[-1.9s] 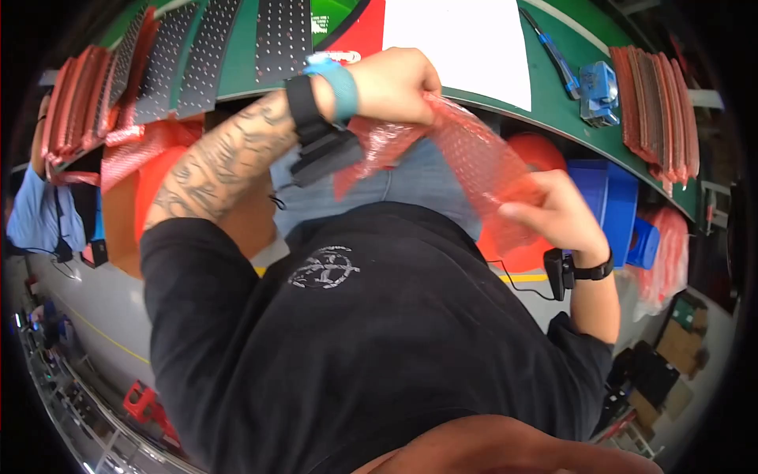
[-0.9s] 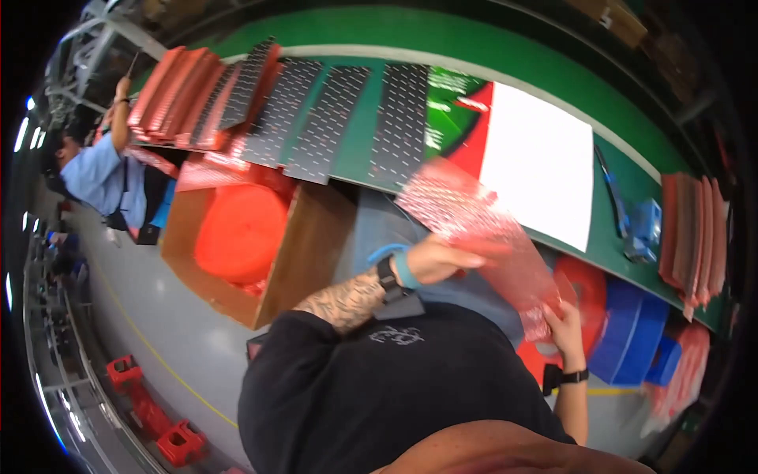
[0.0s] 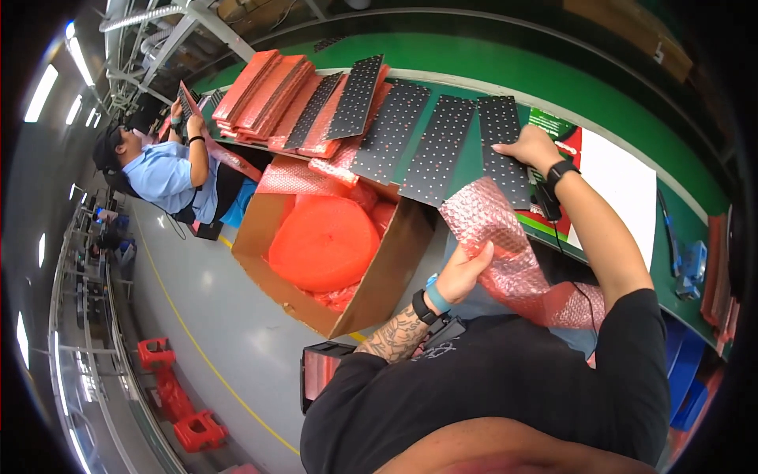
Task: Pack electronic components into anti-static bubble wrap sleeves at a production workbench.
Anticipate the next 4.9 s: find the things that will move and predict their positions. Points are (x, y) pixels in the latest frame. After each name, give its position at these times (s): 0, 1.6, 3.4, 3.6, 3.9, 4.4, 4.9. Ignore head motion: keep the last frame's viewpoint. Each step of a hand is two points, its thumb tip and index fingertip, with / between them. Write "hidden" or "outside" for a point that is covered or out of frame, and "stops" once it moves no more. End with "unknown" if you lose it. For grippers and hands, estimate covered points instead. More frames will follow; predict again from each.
pink bubble wrap strip: (503, 249) (619, 115) (684, 250) (687, 237) (645, 249) (599, 259) (583, 280)
black dotted circuit board: (503, 150) (635, 205) hidden hidden (661, 178) (619, 200) (602, 184)
left hand: (493, 246)/(500, 230) (616, 144)/(618, 128) (687, 220)/(695, 220) (670, 189)/(681, 189) (632, 198)/(648, 206) (592, 213)/(607, 218) (580, 255)/(589, 247)
right hand: (498, 147)/(524, 149) (650, 154)/(647, 121) unknown

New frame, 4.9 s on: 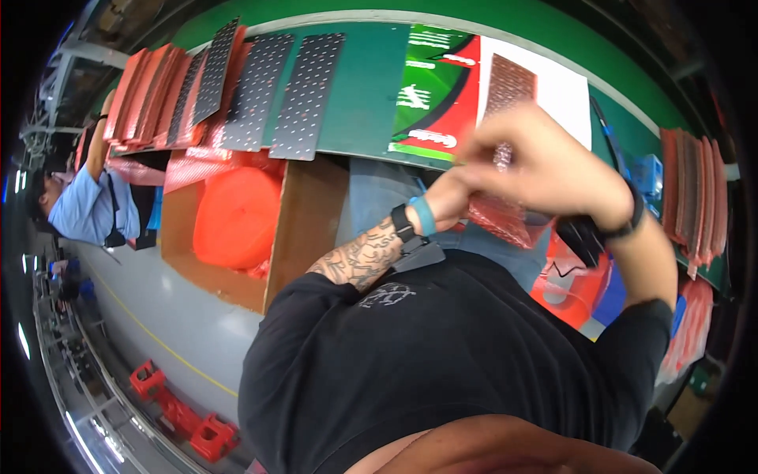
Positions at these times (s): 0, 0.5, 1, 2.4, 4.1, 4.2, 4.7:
pink bubble wrap strip: (503, 207) (474, 230) (487, 194) (492, 215) (489, 236) (493, 236) (591, 154)
black dotted circuit board: (509, 95) (505, 104) (498, 134) hidden hidden hidden hidden
black dotted circuit board: (308, 95) (318, 92) (460, 33) (512, 131) (499, 141) (506, 126) (515, 121)
left hand: (494, 180)/(506, 168) (473, 193)/(483, 183) (474, 185)/(489, 176) (475, 183)/(492, 178) (481, 199)/(489, 183) (492, 206)/(500, 188) (580, 107)/(591, 102)
right hand: (471, 177)/(468, 161) (317, 63)/(338, 31) unknown

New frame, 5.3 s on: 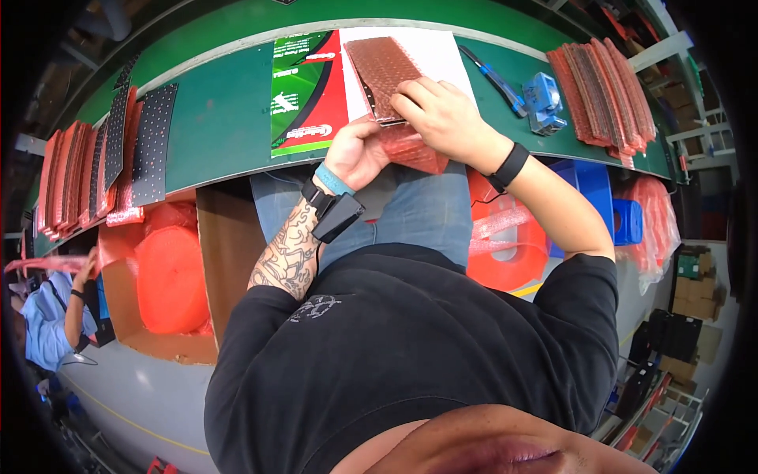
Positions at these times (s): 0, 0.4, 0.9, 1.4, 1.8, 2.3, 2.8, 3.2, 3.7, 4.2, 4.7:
pink bubble wrap strip: (409, 140) (400, 173) (395, 165) (415, 92) (465, 90) (414, 179) (400, 178) (399, 181) (364, 153) (356, 161) (371, 164)
black dotted circuit board: (384, 76) (374, 91) (388, 91) outside outside (370, 80) (368, 98) (366, 92) (354, 77) (347, 80) hidden
black dotted circuit board: outside outside outside outside outside outside outside outside outside outside (340, 33)
left hand: (377, 116)/(403, 108) (369, 129)/(398, 128) (376, 126)/(395, 127) (361, 27)/(389, 14) outside (367, 110)/(375, 99) (382, 142)/(392, 132) (377, 148)/(385, 134) (344, 131)/(349, 119) (331, 132)/(333, 120) (335, 130)/(343, 114)
right hand: (411, 122)/(400, 101) (393, 162)/(386, 114) (416, 168)/(402, 162) (474, 184)/(470, 170) (513, 241)/(518, 223) (498, 271)/(501, 268) (403, 132)/(394, 121) (400, 129)/(395, 120) outside outside (374, 78)/(374, 72)

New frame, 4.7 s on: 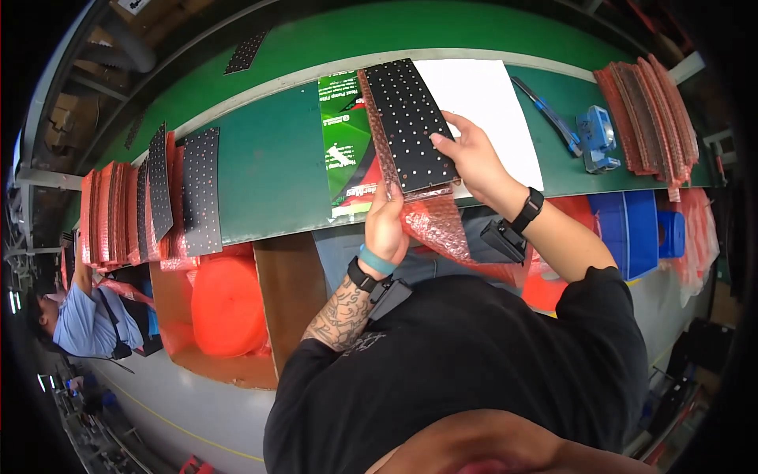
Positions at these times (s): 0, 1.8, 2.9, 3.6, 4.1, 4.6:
pink bubble wrap strip: (432, 219) (490, 156) (455, 229) (418, 239) (437, 225) (447, 238)
black dotted circuit board: (409, 122) (479, 48) (426, 145) (393, 145) (410, 145) hidden
black dotted circuit board: (245, 51) (245, 51) (245, 51) (361, 16) (458, 66) (419, 145)
left hand: (395, 185)/(402, 165) (451, 98)/(458, 84) (427, 199)/(448, 198) (391, 228)/(410, 229) (405, 212)/(426, 211) (402, 211)/(424, 208)
right hand: (433, 130)/(431, 118) outside (452, 217)/(441, 179) (362, 14)/(375, 11) (462, 77)/(456, 67) (434, 156)/(441, 128)

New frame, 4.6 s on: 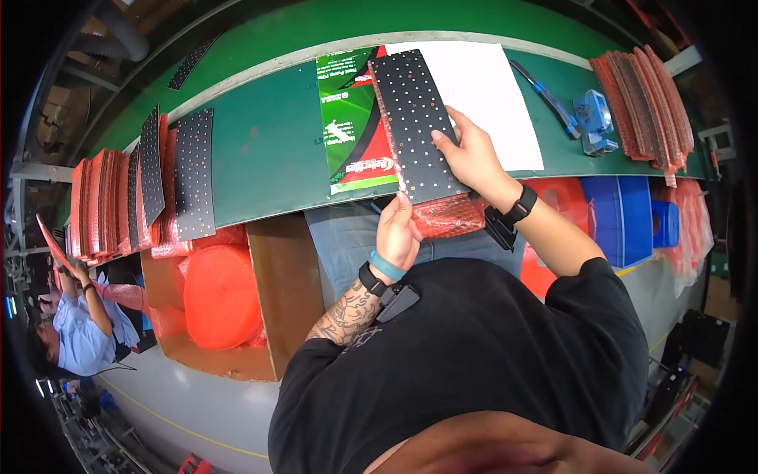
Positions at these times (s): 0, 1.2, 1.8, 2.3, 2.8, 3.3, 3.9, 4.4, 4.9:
pink bubble wrap strip: (448, 216) (437, 181) (451, 179) (442, 169) (455, 135) (422, 144) (429, 162) (442, 180) (441, 187)
black dotted circuit board: (418, 122) (478, 97) (550, 152) (544, 112) (391, 67) (425, 120) (447, 120) (451, 116) (476, 125)
left hand: (402, 189)/(423, 186) (411, 181)/(407, 159) (408, 184)/(408, 148) (419, 139)/(408, 104) (436, 85)/(444, 73) (419, 153)/(429, 140) (425, 164)/(434, 145) (415, 157)/(424, 139) (421, 155)/(431, 144)
right hand: (434, 133)/(440, 107) (575, 22)/outside unknown

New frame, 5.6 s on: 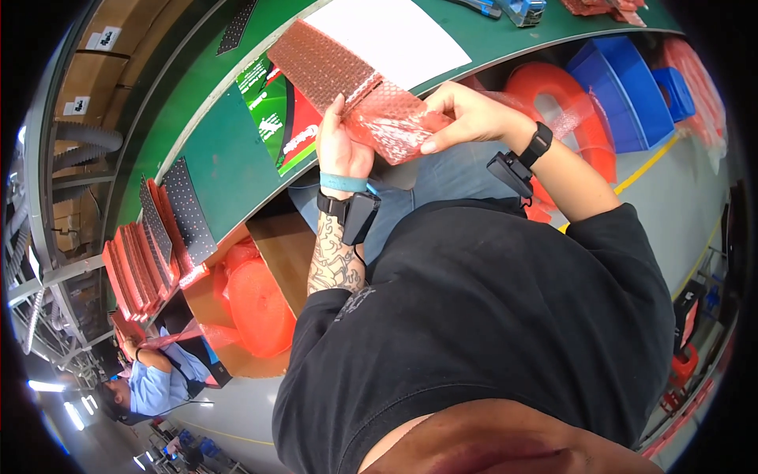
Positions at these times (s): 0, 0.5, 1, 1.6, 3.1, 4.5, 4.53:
pink bubble wrap strip: (388, 124) (407, 129) (407, 143) (334, 139) (347, 146) (291, 101) (286, 93)
black dotted circuit board: (323, 68) (304, 62) (265, 90) (275, 87) hidden hidden hidden
black dotted circuit board: (237, 24) (237, 24) (237, 24) (237, 24) (266, 95) (189, 19) (185, 7)
left hand: (337, 96)/(350, 83) (304, 88)/(314, 72) (259, 128)/(273, 111) (302, 127)/(315, 115) (290, 139)/(292, 120) (283, 75)/(276, 63) (276, 63)/(273, 52)
right hand: (424, 150)/(419, 142) (511, 188)/(502, 173) (578, 179)/(579, 164) outside (311, 79)/(307, 64) outside unknown

